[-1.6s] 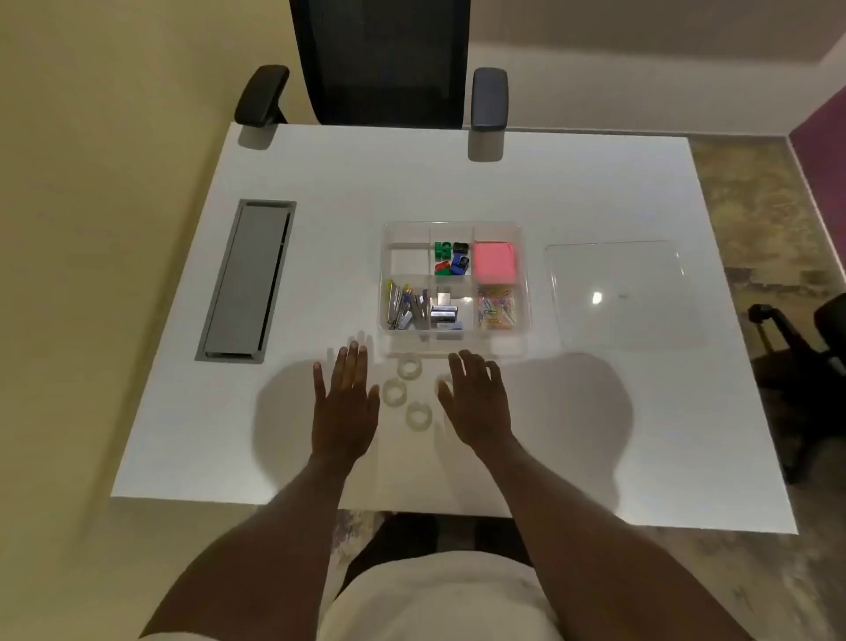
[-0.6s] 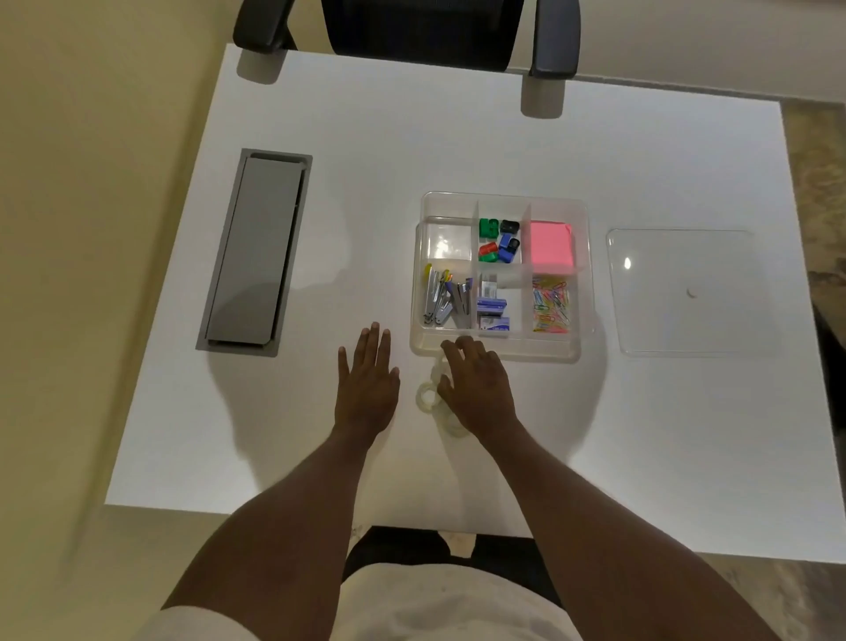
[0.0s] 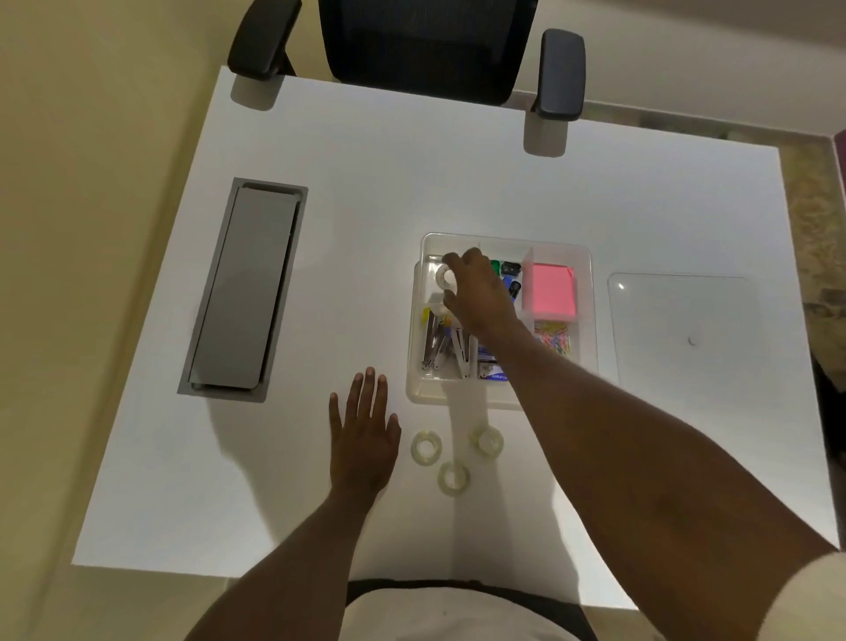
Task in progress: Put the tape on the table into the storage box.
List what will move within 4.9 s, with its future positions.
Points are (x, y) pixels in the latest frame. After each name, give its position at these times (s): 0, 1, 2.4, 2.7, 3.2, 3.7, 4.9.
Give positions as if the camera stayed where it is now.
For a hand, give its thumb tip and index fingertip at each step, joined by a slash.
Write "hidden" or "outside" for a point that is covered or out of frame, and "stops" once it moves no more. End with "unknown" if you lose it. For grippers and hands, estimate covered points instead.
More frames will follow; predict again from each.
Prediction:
clear tape roll: (426, 448) (426, 448) (442, 361) (459, 293) (456, 287) stops
right hand: (454, 293)/(451, 263) (446, 317)/(451, 308) (433, 381)/(451, 349) (458, 310)/(462, 278) (471, 282)/(462, 269) (470, 312)/(464, 299) (478, 467)/(480, 433)

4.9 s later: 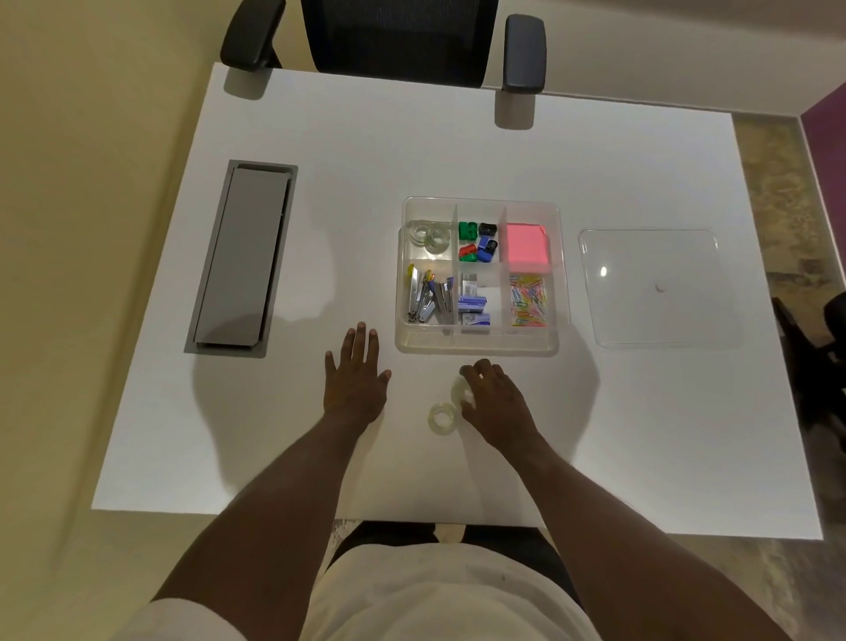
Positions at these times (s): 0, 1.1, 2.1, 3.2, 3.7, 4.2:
clear tape roll: (465, 390) hidden (420, 243) (420, 243) hidden hidden
clear tape roll: (443, 418) (443, 418) (443, 418) (443, 333) (443, 237) (435, 245)
right hand: (464, 404)/(464, 374) (413, 248)/(428, 222) (418, 348)/(417, 334) (437, 347)/(440, 313) (439, 247)/(452, 226) (433, 247)/(449, 228)

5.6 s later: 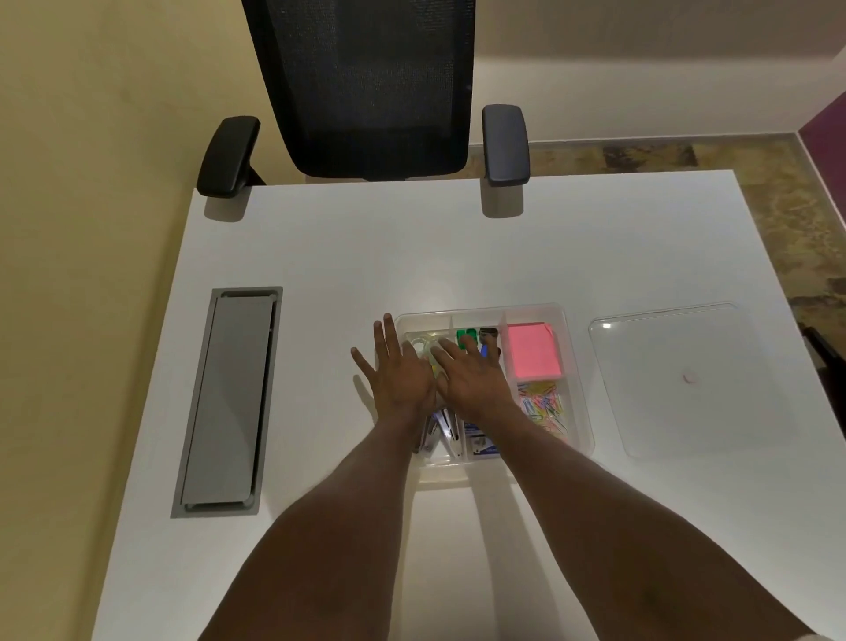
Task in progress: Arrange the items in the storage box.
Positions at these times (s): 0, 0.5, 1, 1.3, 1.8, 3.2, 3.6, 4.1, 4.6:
left hand: (420, 356)/(411, 345) (423, 352)/(412, 338) (426, 349)/(423, 342) (411, 356)/(414, 344) (415, 371)/(417, 372) (428, 372)/(426, 371) (424, 372)/(421, 370) (417, 377)/(409, 367) (446, 424)/(432, 403)
right hand: (435, 367)/(439, 350) (434, 360)/(437, 341) (437, 369)/(440, 348) (455, 372)/(449, 355) (443, 380)/(450, 381) (440, 403)/(444, 378) (435, 410)/(444, 379) (432, 409)/(439, 373) (493, 442)/(497, 411)

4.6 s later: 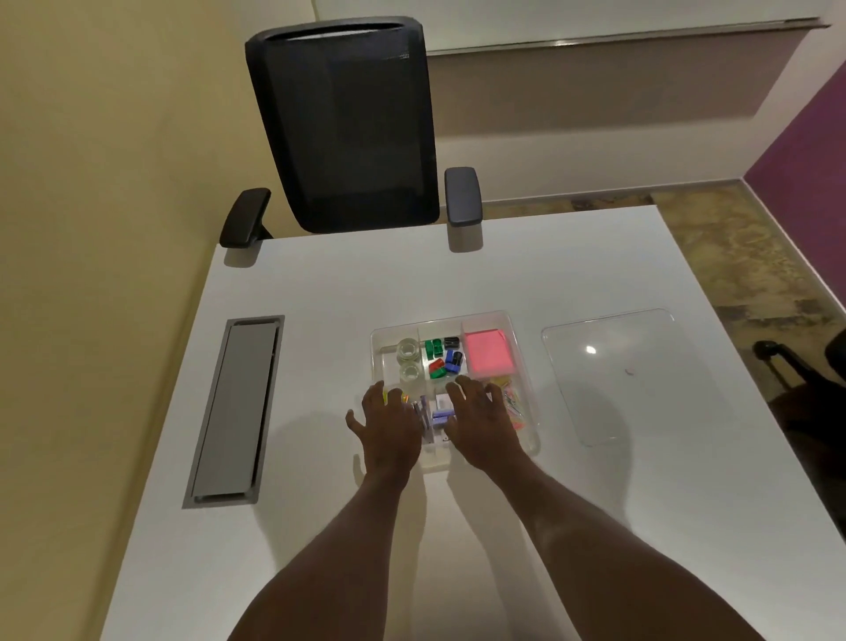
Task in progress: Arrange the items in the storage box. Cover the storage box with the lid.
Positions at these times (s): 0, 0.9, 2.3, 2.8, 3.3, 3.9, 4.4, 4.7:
clear plastic lid: (629, 373) (629, 373) (642, 366) (627, 328) (534, 323) (472, 347) (456, 373) (453, 372)
left hand: (412, 406)/(401, 391) (580, 407)/(571, 393) (564, 378)/(564, 362) (535, 339)/(540, 332) (433, 332)/(434, 326) (365, 352)/(366, 352) (376, 385)/(367, 378) (376, 385)/(367, 382)
right hand: (452, 419)/(456, 396) (665, 408)/(660, 385) (729, 350)/(718, 350) (731, 313)/(714, 312) (642, 307)/(630, 307) (576, 316)/(570, 322) (543, 345)/(550, 337) (532, 349)/(537, 345)

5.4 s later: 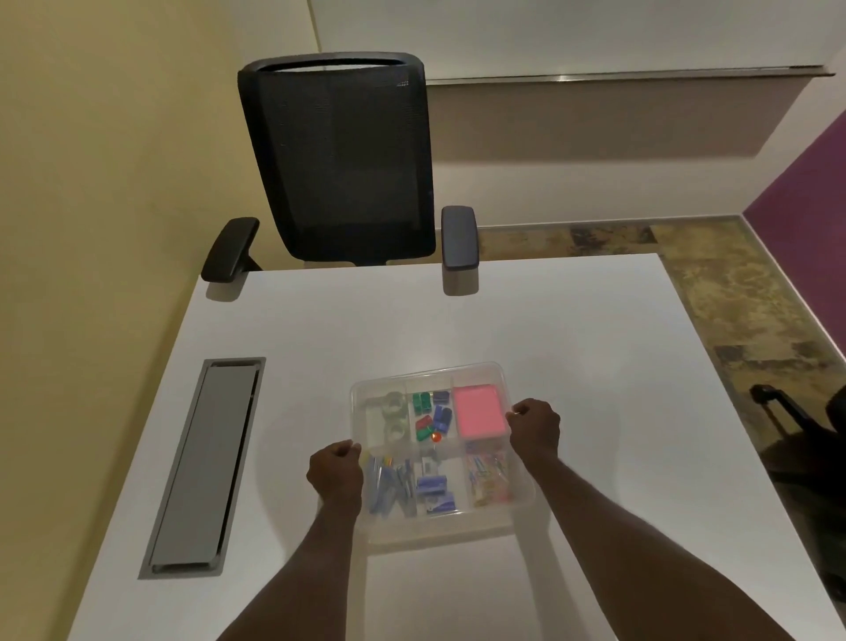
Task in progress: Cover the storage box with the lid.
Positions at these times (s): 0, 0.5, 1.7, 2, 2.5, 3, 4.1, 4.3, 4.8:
clear plastic lid: (435, 439) (441, 446) (466, 481) (468, 479) (465, 483) (466, 482) (469, 495) stops
left hand: (359, 448)/(353, 447) (362, 450)/(358, 449) (512, 453)/(496, 402) (510, 447)/(496, 402) (417, 442)/(386, 404) (421, 501)/(406, 461) (425, 529)/(406, 487) (424, 530)/(404, 489) (469, 574)/(439, 505)
right hand: (514, 418)/(515, 414) (524, 432)/(520, 430) (516, 442)/(531, 409) (509, 440)/(517, 407) unknown

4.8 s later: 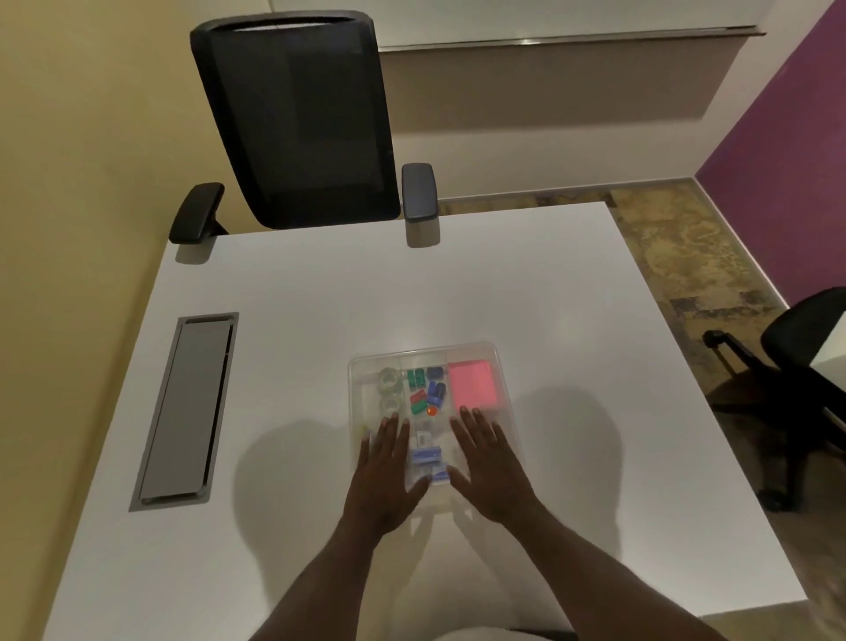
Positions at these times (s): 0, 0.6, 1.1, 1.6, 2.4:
clear plastic lid: (431, 412) (430, 409) (413, 363) (397, 312) (394, 306)
clear compartment storage box: (431, 420) (432, 416) (415, 373) (399, 322) (395, 313)
left hand: (433, 472)/(405, 419) (432, 480)/(420, 420) (420, 429)/(406, 376) (401, 375)/(390, 327) (394, 363)/(378, 334)
right hand: (445, 471)/(456, 421) (438, 479)/(438, 424) (422, 426)/(421, 377) (406, 368)/(406, 324) (405, 356)/(407, 328)

